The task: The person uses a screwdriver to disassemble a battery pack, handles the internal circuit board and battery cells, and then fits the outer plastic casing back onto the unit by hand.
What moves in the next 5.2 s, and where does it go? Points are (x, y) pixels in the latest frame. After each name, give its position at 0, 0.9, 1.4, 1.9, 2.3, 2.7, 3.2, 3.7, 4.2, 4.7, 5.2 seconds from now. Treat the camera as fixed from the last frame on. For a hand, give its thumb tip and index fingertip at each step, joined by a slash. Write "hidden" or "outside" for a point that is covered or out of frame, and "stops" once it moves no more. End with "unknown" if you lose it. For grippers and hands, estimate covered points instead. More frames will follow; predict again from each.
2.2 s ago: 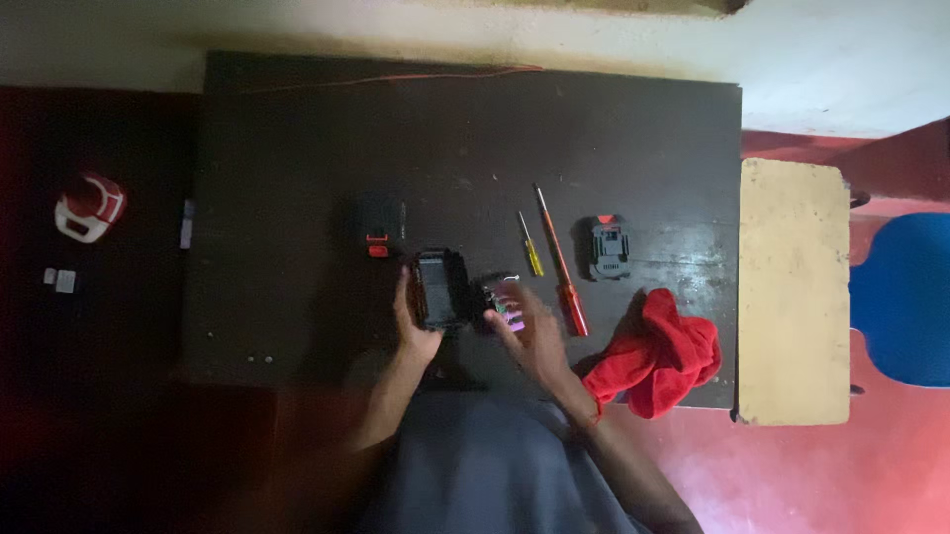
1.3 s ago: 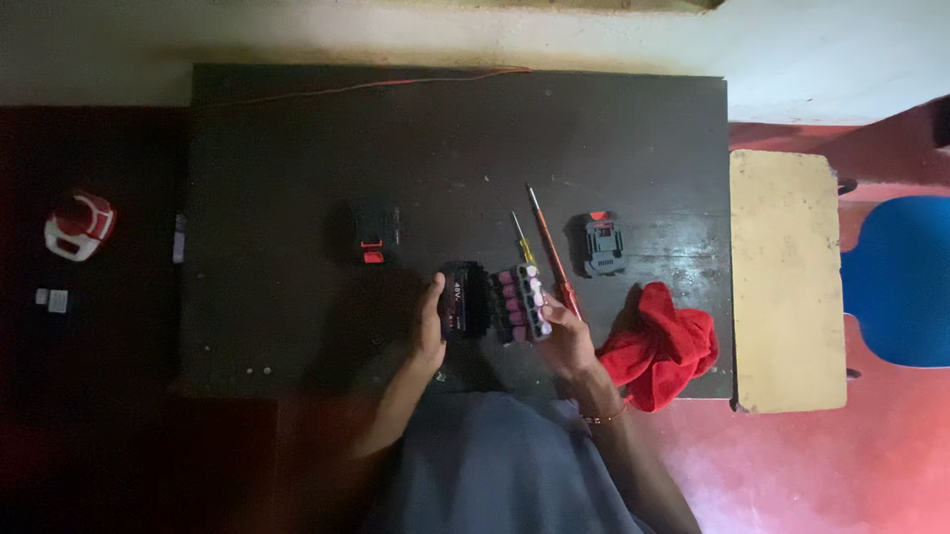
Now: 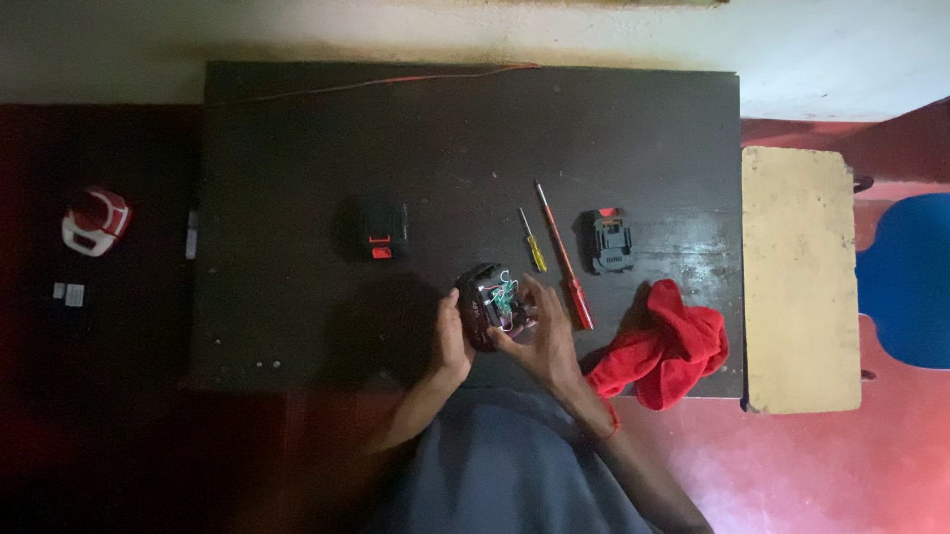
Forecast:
black battery casing bottom shell: (478, 309) (484, 311) (466, 322) (472, 318) (474, 313) (478, 316) (477, 316) (477, 316) (499, 311) (507, 306) (508, 303)
purple battery cell pack with circuit board: (499, 304) (490, 311) (471, 322) (476, 320) (477, 314) (483, 321) (480, 320) (479, 318) (502, 312) (513, 314) (516, 311)
left hand: (450, 294)/(472, 287) (440, 286)/(493, 278) (423, 292)/(476, 284) (430, 289)/(478, 284) (445, 293)/(467, 286) (456, 309)/(486, 290) (456, 301)/(485, 292) (451, 293)/(466, 295) (490, 291)/(485, 293) (510, 304)/(497, 275) (516, 311)/(499, 271)
right hand: (490, 334)/(526, 275) (506, 325)/(531, 285) (553, 304)/(551, 302) (596, 293)/(588, 293) (535, 314)/(530, 318) (530, 321)/(532, 322) (527, 333)/(523, 342) (521, 233)/(515, 220) (532, 261)/(536, 251) (527, 301)/(533, 295) (525, 300)/(531, 293)

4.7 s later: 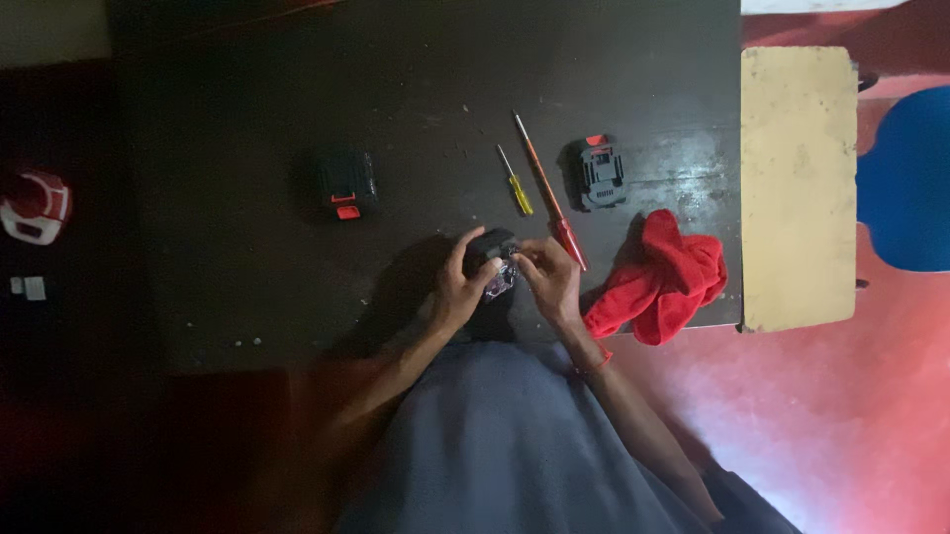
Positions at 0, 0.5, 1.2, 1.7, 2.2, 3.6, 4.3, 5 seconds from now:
black battery casing bottom shell: (493, 266) (494, 263) (487, 260) (477, 253) stops
purple battery cell pack with circuit board: (500, 273) (503, 270) (497, 266) (479, 255) stops
left hand: (496, 263)/(480, 231) (504, 270)/(483, 227) (495, 267)/(479, 222) (467, 252)/(448, 216) (458, 220)/(457, 216) (466, 225)/(461, 223) (465, 220)/(467, 213) (465, 225)/(467, 217)
right hand: (515, 257)/(521, 249) (513, 255)/(519, 247) (504, 247)/(508, 236) (518, 213)/(519, 205) (482, 226)/(476, 213) (471, 222)/(470, 215) (500, 240)/(485, 218) (498, 244)/(486, 222)

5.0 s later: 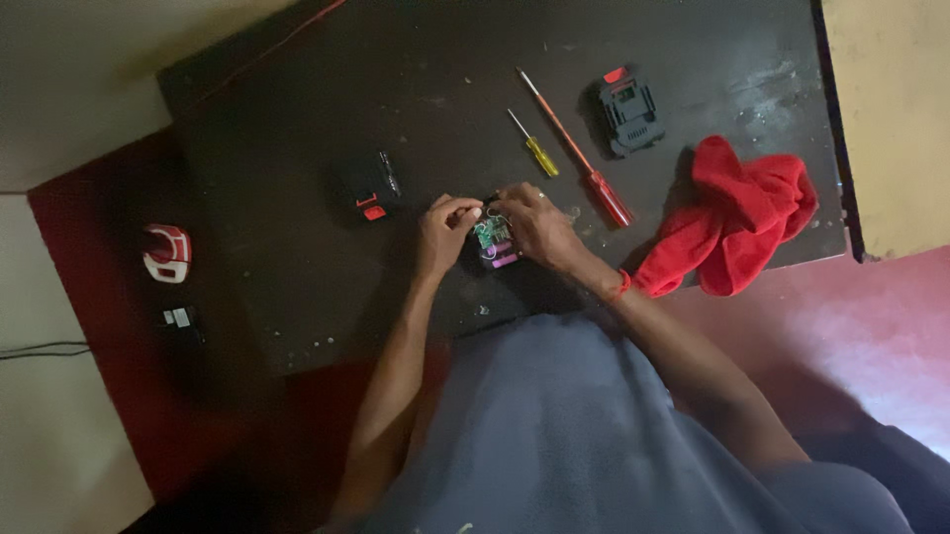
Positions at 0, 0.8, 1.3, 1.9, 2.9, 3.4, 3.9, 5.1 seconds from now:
long red screwdriver: (573, 148) (573, 148) (573, 148) (573, 148) (573, 148) (573, 148) (573, 148) (558, 162)
left hand: (478, 211)/(479, 202) (476, 212)/(477, 203) (447, 211)/(460, 206) (458, 209)/(463, 201) (471, 209)/(467, 203) stops
right hand: (513, 223)/(494, 204) (510, 224)/(492, 207) (506, 218)/(499, 190) (490, 208)/(486, 192) (483, 209)/(477, 203) (481, 209)/(480, 205) (485, 206)/(481, 202) (584, 206)/(588, 178)

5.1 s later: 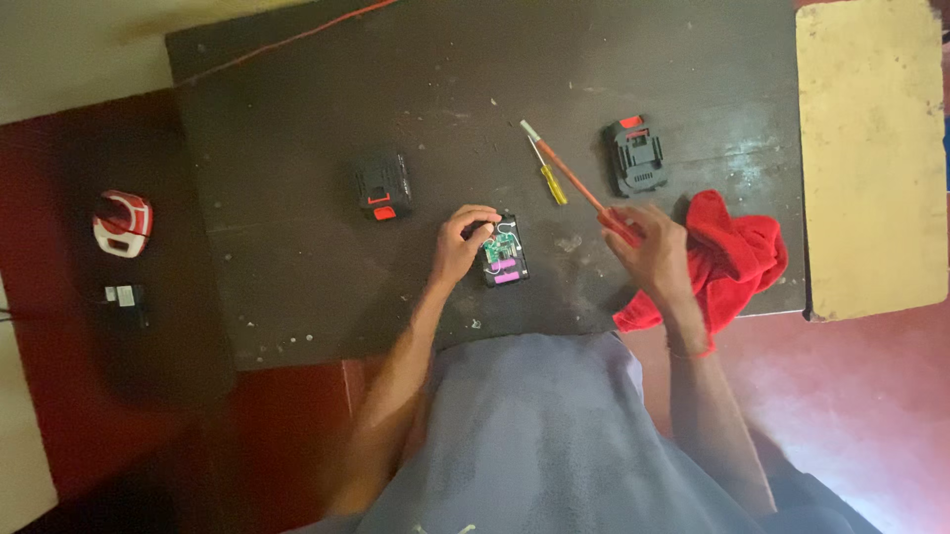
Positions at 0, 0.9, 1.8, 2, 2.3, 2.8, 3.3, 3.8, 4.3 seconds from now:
long red screwdriver: (583, 190) (576, 246) (570, 248) (561, 249) (529, 243) (505, 234) hidden hidden hidden
left hand: (490, 228)/(497, 219) (490, 226)/(496, 219) (489, 227)/(497, 219) (489, 225)/(498, 218) (490, 231)/(492, 216) (495, 231)/(497, 220) (494, 228)/(494, 223) (508, 230)/(511, 196) (508, 233)/(514, 209)
right hand: (606, 234)/(614, 209) (599, 267)/(608, 239) (588, 268)/(592, 244) (565, 276)/(573, 244) (524, 272)/(524, 233) (480, 297)/(491, 180) (435, 317)/(410, 170) (422, 296)/(412, 191) (415, 352)/(349, 183)

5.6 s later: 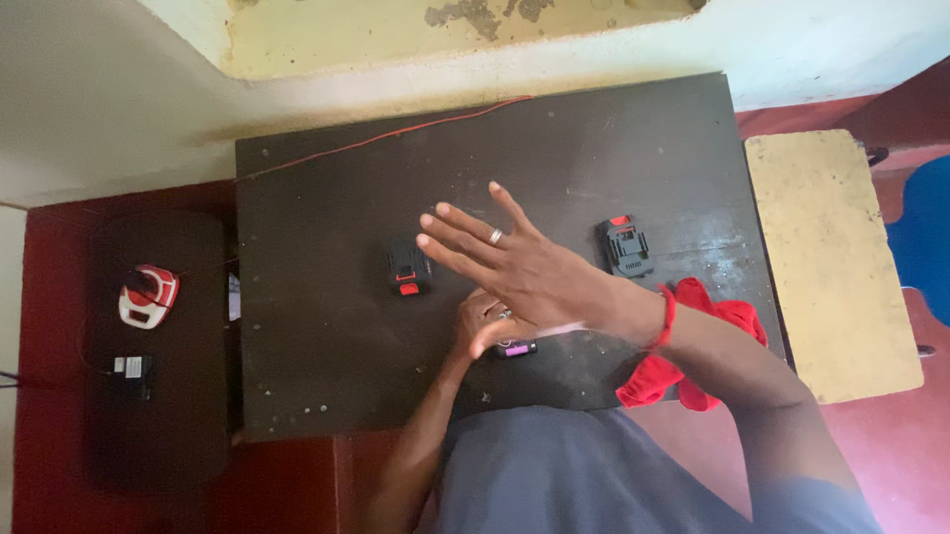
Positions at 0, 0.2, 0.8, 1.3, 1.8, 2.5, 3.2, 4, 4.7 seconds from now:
right hand: (467, 362)/(418, 238) (492, 372)/(440, 229) (469, 360)/(430, 217) (461, 347)/(427, 227) (457, 334)/(450, 217) (525, 240)/(561, 272) (490, 308)/(521, 303) (470, 299)/(481, 282) (459, 308)/(465, 291)

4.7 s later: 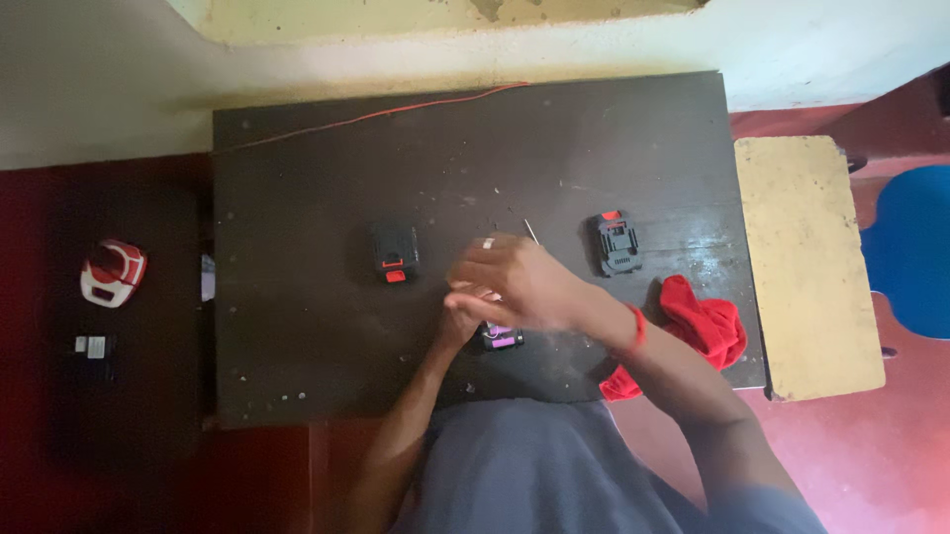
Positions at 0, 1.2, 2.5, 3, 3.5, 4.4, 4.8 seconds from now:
right hand: (455, 305)/(460, 287) (517, 327)/(491, 282) (572, 320)/(498, 271) (501, 325)/(468, 271) (488, 315)/(472, 274) (532, 340)/(488, 253) (501, 360)/(484, 256)

